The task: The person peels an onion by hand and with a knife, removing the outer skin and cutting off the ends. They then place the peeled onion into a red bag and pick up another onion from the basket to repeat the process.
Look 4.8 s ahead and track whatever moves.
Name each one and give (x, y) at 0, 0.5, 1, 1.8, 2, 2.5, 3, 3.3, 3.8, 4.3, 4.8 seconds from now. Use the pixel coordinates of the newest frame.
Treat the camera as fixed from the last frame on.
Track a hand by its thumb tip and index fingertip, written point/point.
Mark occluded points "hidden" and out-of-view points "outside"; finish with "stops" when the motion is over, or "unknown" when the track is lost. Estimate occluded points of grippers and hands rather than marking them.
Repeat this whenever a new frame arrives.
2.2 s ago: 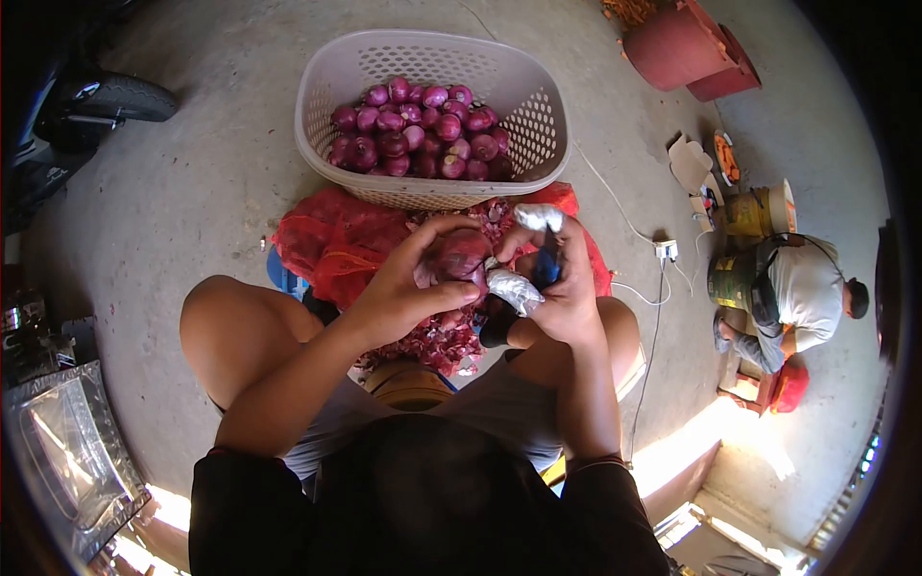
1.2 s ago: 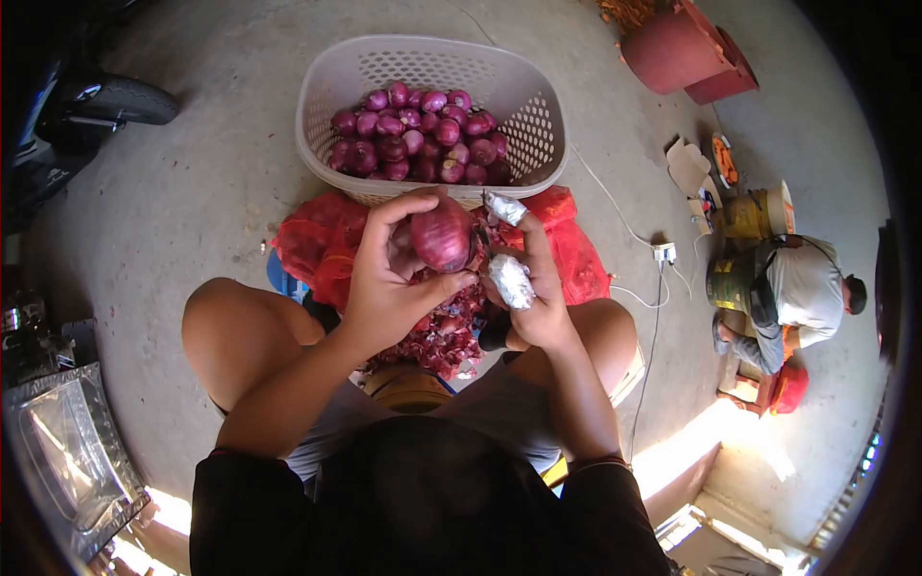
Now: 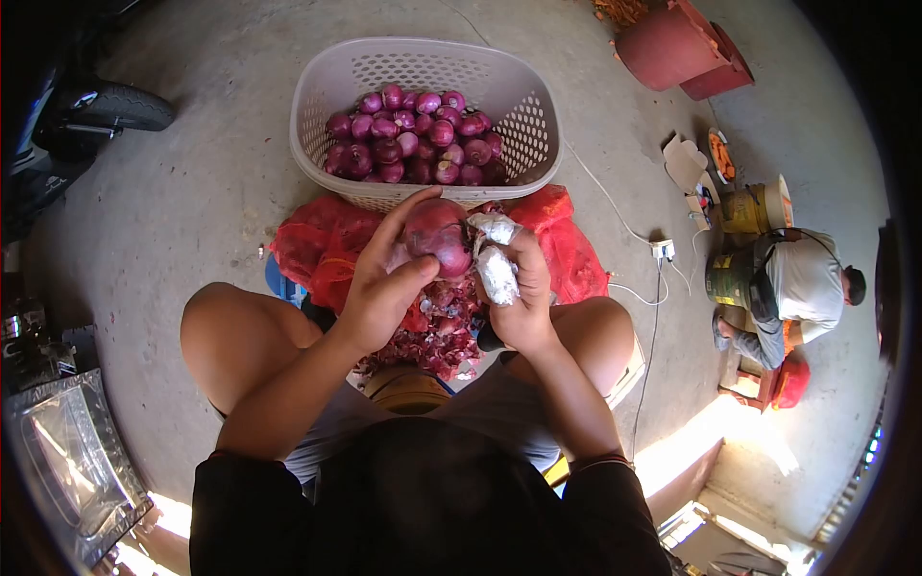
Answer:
red onion: (438, 236) (420, 239) (405, 220) (409, 212) (405, 207) (393, 207) (391, 215) (393, 206) (407, 221) (405, 221) (412, 227)
small knife with blue and black handle: (477, 245) hidden hidden (509, 234) (504, 254) (492, 248) (503, 250) hidden hidden hidden hidden
left hand: (433, 258)/(433, 189) (375, 227)/(436, 213) (355, 215)/(412, 188) (378, 209)/(397, 163) (396, 218)/(393, 163) (376, 224)/(378, 161) (414, 242)/(383, 178) (414, 238)/(369, 181) (439, 260)/(386, 203) (437, 262)/(384, 202) (443, 267)/(390, 210)
right hand: (473, 269)/(478, 231) (472, 276)/(465, 235) (497, 257)/(494, 222) (494, 260)/(504, 209) (484, 268)/(505, 216) (500, 260)/(502, 219) (482, 264)/(500, 220) (467, 267)/(479, 211) (459, 255)/(461, 223) (455, 272)/(465, 210) (462, 262)/(464, 224)

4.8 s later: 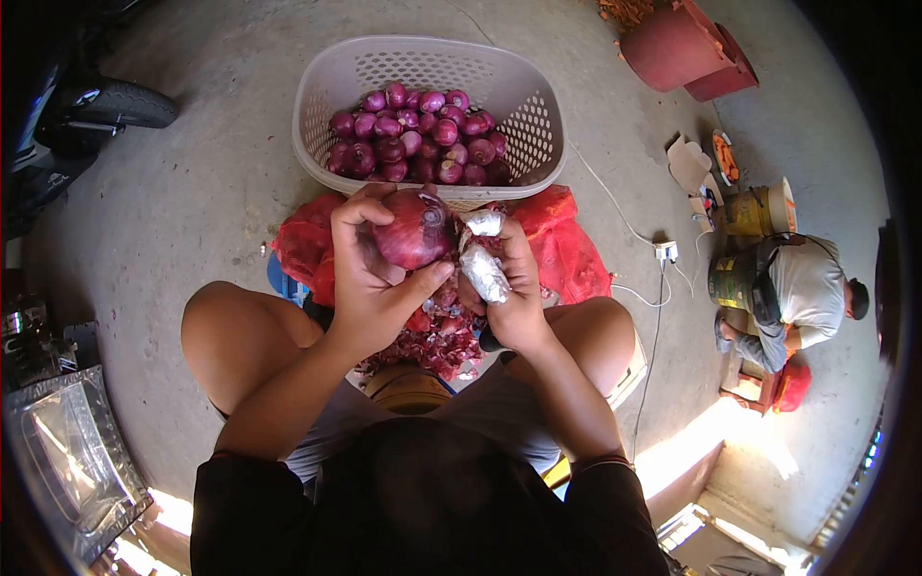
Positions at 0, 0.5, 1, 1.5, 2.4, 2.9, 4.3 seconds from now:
left hand: (446, 270)/(392, 212) (440, 268)/(393, 192) (445, 273)/(397, 204) (444, 280)/(391, 206) (383, 213)/(422, 191) (373, 204)/(445, 200) (378, 210)/(449, 219)
right hand: (465, 265)/(468, 226) (466, 268)/(476, 214) (459, 277)/(461, 222) (467, 262)/(468, 218) (445, 291)/(464, 225) (443, 289)/(462, 227) (491, 247)/(502, 204)

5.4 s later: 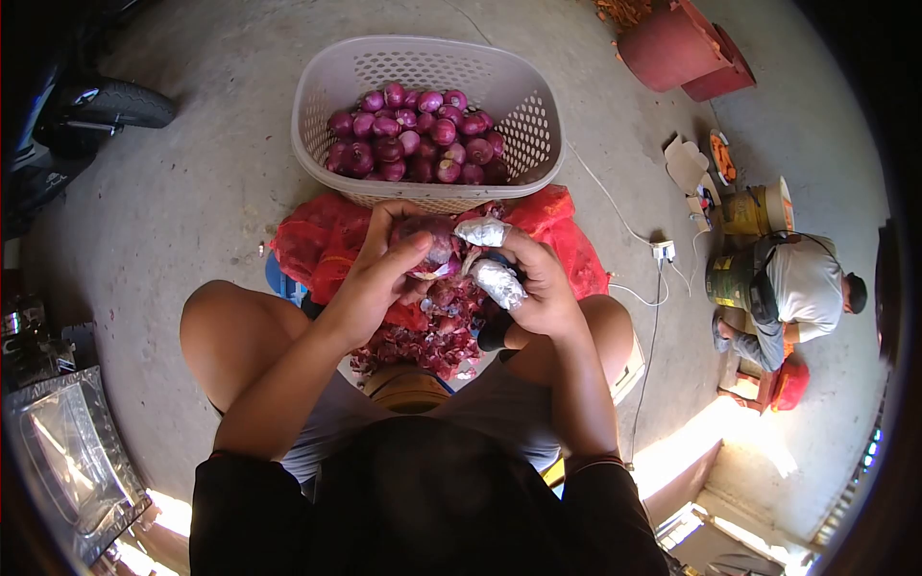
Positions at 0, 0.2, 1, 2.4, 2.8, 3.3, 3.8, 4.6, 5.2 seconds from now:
red onion: (432, 246) (440, 255) (422, 235) (429, 237) (423, 228) (428, 234) (429, 276) (431, 271) (430, 222)
left hand: (415, 235)/(422, 216) (422, 255)/(422, 218) (441, 260)/(404, 198) (456, 280)/(402, 229) (451, 268)/(399, 220) (452, 273)/(404, 225) (435, 325)/(462, 220) (426, 301)/(447, 239) (444, 267)/(429, 175)
right hand: (478, 279)/(466, 232) (490, 272)/(489, 218) (475, 278)/(479, 222) (487, 257)/(488, 211) (474, 270)/(485, 209) (474, 269)/(476, 218) (481, 263)/(508, 209) (498, 279)/(507, 223) (480, 280)/(491, 228)

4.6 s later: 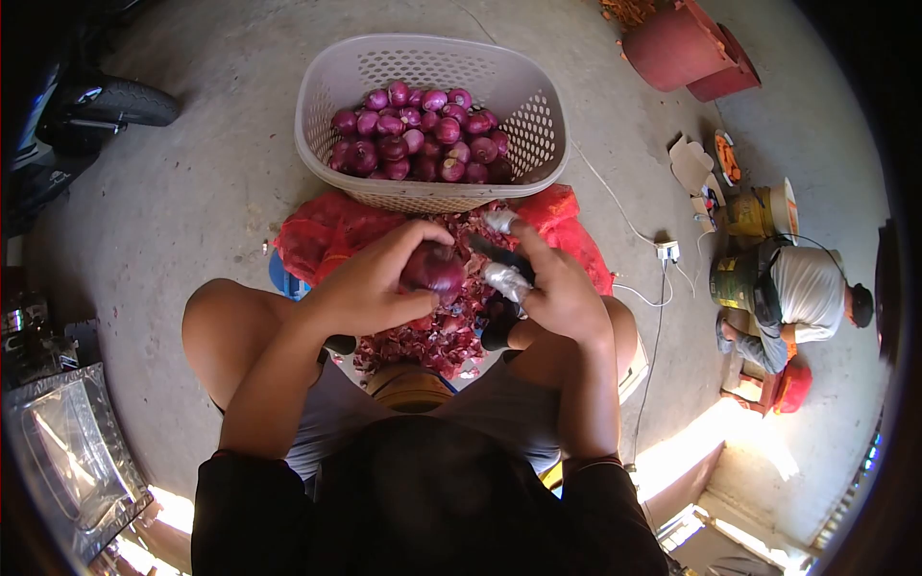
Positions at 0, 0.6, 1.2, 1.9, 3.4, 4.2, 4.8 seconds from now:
red onion: (434, 271) (433, 221) (437, 222) (436, 232) stops
small knife with blue and black handle: (497, 253) (490, 248) (489, 238) (491, 246) (491, 227) (488, 240) (500, 234)
left hand: (428, 301)/(449, 239) (447, 267)/(432, 174) (452, 272)/(433, 179) (441, 263)/(446, 191) (446, 264)/(441, 197) (440, 265)/(444, 200) (442, 272)/(446, 199)
right hand: (501, 279)/(510, 223) (482, 280)/(495, 228) (482, 258)/(493, 213) (480, 275)/(489, 220) (488, 257)/(497, 204) (473, 274)/(485, 215) (488, 263)/(499, 208)

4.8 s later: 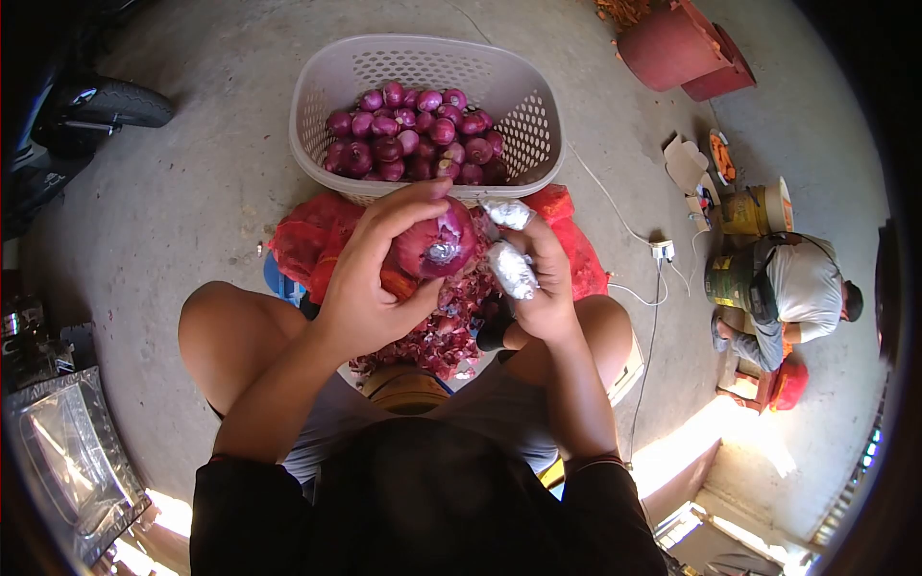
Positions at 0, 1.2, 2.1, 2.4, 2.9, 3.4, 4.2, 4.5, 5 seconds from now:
red onion: (436, 240) (418, 238) (418, 233) (420, 234) (416, 234) (425, 237) (432, 245) (424, 239) (424, 228)
small knife with blue and black handle: (497, 238) (480, 253) (491, 261) (482, 258) (482, 262) (495, 241) (483, 242) (504, 240) (483, 248)
left hand: (439, 277)/(443, 204) (417, 275)/(430, 191) (408, 278)/(424, 183) (420, 275)/(428, 185) (423, 277)/(422, 183) (419, 279)/(426, 188) (427, 280)/(437, 212) (424, 288)/(425, 191) (405, 216)/(423, 196)
right hand: (485, 267)/(496, 211) (466, 285)/(480, 227) (472, 287)/(488, 225) (469, 289)/(481, 226) (469, 293)/(477, 232) (476, 264)/(484, 212) (474, 266)/(478, 214) (492, 263)/(485, 219) (482, 275)/(480, 232)

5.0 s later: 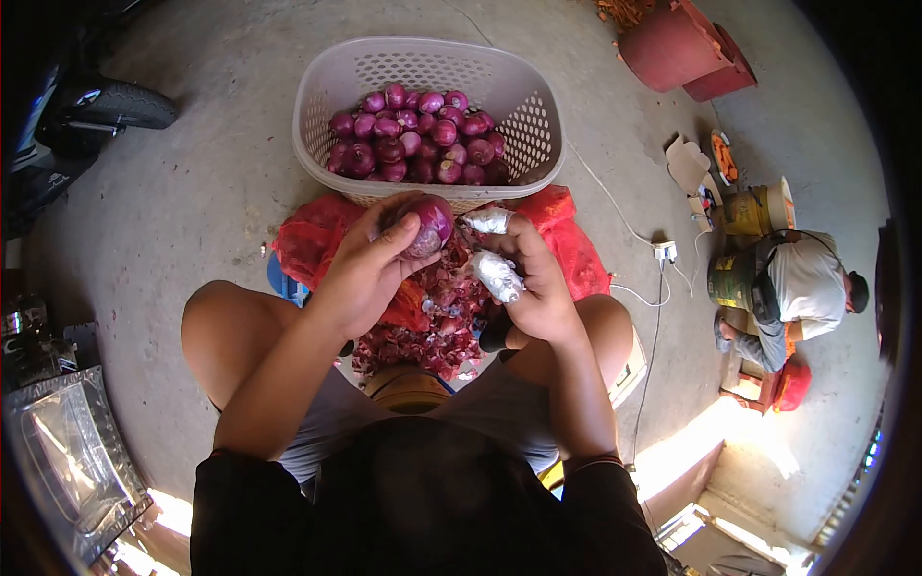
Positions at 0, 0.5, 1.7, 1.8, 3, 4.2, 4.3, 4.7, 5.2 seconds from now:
red onion: (424, 225) (419, 217) (427, 224) (417, 221) (417, 238) (404, 207) (394, 198) (410, 218) (416, 221)
small knife with blue and black handle: (483, 245) (470, 258) (491, 248) (505, 243) (480, 240) (455, 244) (472, 243) (472, 257) (475, 249)
left hand: (405, 213)/(423, 194) (372, 192)/(436, 202) (412, 231)/(423, 190) (430, 255)/(409, 175) (424, 284)/(410, 189) (386, 247)/(375, 161) (405, 245)/(362, 160) (437, 260)/(393, 190) (438, 263)/(399, 205)
right hand: (481, 271)/(479, 228) (462, 286)/(469, 231) (472, 268)/(493, 222) (493, 260)/(497, 227) (492, 274)/(489, 239) (460, 265)/(451, 235) (471, 265)/(463, 225) (456, 288)/(477, 227) (456, 275)/(474, 215)

